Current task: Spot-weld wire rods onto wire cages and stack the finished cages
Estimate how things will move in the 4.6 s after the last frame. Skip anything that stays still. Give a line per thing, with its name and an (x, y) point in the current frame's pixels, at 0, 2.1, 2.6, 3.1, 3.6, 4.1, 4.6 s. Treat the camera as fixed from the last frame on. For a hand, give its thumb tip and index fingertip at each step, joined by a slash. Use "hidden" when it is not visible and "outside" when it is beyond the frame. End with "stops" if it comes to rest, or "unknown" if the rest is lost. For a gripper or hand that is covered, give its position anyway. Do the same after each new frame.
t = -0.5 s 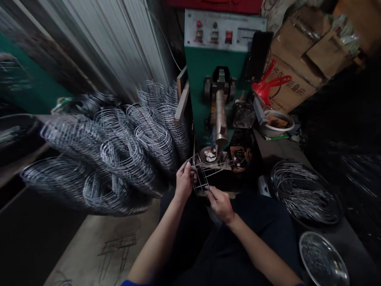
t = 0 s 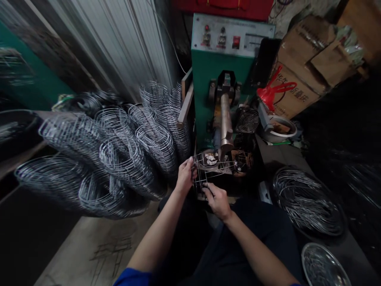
curved wire cage: hidden hidden hidden (242, 240) (213, 194) (207, 181) (210, 176)
U-shaped wire rod: hidden hidden hidden (322, 185) (263, 175) (233, 183) (230, 178)
right hand: (204, 189)/(201, 184) (295, 194)/(295, 193) (285, 190)/(289, 192) (342, 188)/(343, 190) (280, 177)/(285, 187) (247, 178)/(256, 187) (242, 172)/(252, 180)

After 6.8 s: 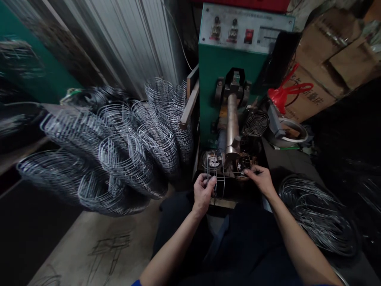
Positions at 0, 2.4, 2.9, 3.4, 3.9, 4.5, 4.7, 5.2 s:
curved wire cage: (215, 174) hidden (213, 184) (214, 180) (215, 178) stops
U-shaped wire rod: (233, 175) hidden (246, 187) (237, 183) (237, 178) (238, 176) stops
right hand: (245, 170)/(254, 178) (305, 173)/(305, 176) (265, 178)/(274, 190) (253, 176)/(261, 187) (252, 170)/(260, 181) (252, 169)/(260, 179) stops

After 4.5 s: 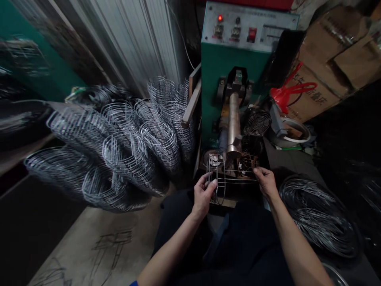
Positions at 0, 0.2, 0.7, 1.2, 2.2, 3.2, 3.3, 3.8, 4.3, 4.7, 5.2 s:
curved wire cage: (216, 177) (217, 178) (217, 175) (217, 174) (204, 221) (219, 184) (219, 180) (218, 176) (219, 176) (220, 177) (218, 175)
U-shaped wire rod: (239, 175) (239, 175) (239, 173) (239, 172) (238, 221) (241, 182) (240, 179) (239, 172) (239, 171) (241, 171) (237, 167)
left hand: (217, 180)/(213, 174) (217, 180)/(214, 173) (217, 178)/(214, 171) (217, 176)/(214, 170) (203, 223)/(191, 188) (220, 187)/(212, 177) (220, 185)/(212, 175) (219, 177)/(213, 168) (219, 174)/(213, 166) (220, 176)/(213, 166) (218, 174)/(211, 164)
right hand: (253, 169)/(261, 178) (253, 168)/(261, 178) (252, 167)/(260, 176) (251, 166)/(259, 175) (246, 213)/(241, 202) (252, 174)/(260, 181) (251, 171)/(259, 178) (249, 164)/(257, 172) (248, 163)/(256, 170) (253, 169)/(254, 171) (243, 167)/(248, 173)

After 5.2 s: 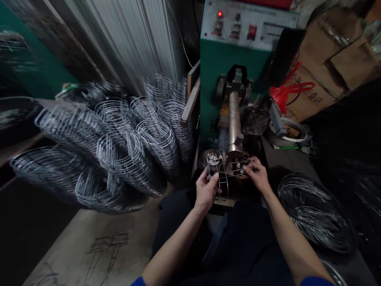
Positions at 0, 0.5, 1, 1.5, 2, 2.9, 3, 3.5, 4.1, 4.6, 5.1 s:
curved wire cage: (218, 175) (218, 172) (218, 170) (220, 207) (229, 271) (229, 254) (228, 252) (229, 245) (230, 245) (230, 243) (223, 276)
U-shaped wire rod: (237, 167) (235, 164) (237, 163) (248, 190) (229, 208) (230, 179) (230, 177) (228, 172) (229, 171) (228, 174) (231, 186)
left hand: (219, 174)/(211, 163) (218, 168)/(211, 159) (220, 165)/(214, 158) (212, 201)/(216, 205) (216, 213)/(217, 205) (219, 177)/(217, 181) (218, 175)/(216, 180) (217, 169)/(216, 174) (218, 169)/(218, 173) (217, 170)/(218, 173) (217, 182)/(215, 177)
right hand: (243, 167)/(248, 173) (241, 163)/(246, 168) (242, 161)/(247, 166) (266, 186)/(261, 175) (240, 212)/(233, 209) (239, 179)/(239, 180) (238, 177)/(239, 178) (237, 172)/(237, 175) (237, 172)/(238, 176) (237, 173)/(237, 177) (245, 186)/(243, 193)

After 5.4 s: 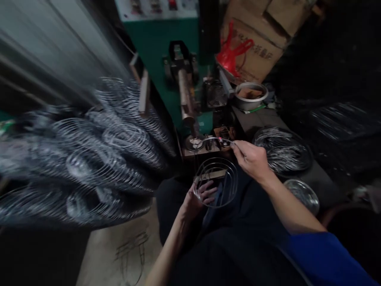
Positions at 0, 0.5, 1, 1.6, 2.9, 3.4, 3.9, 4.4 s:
curved wire cage: (215, 182) (208, 165) (188, 164) (175, 162) (174, 151) (175, 153) (173, 146) (179, 152)
U-shaped wire rod: (214, 141) (232, 159) (210, 157) (194, 155) (189, 145) (190, 146) (189, 141) (197, 143)
left hand: (189, 188)/(200, 176) (213, 176)/(199, 164) (201, 175)/(177, 163) (188, 172)/(162, 161) (186, 164)/(164, 155) (186, 162)/(164, 153) (184, 160)/(159, 149) (184, 169)/(177, 164)
right hand: (231, 147)/(227, 146) (291, 191)/(290, 194) (281, 172)/(282, 175) (202, 150)/(197, 152) (199, 145)/(192, 145) (197, 142)/(196, 142) (201, 136)/(200, 136) (240, 142)/(239, 142)

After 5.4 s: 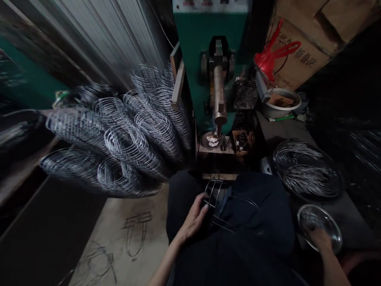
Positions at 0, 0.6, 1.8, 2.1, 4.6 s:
curved wire cage: (217, 199) (205, 165) (199, 147) (198, 147) hidden
U-shaped wire rod: (244, 213) (228, 164) (215, 146) (214, 146) hidden
left hand: (208, 205)/(209, 198) (202, 160)/(197, 153) (195, 142)/(191, 140) (194, 141)/(191, 140) unknown
right hand: (306, 225)/(311, 230) (251, 161)/(251, 160) (222, 144)/(214, 142) (220, 142)/(213, 140) (288, 162)/(291, 162)

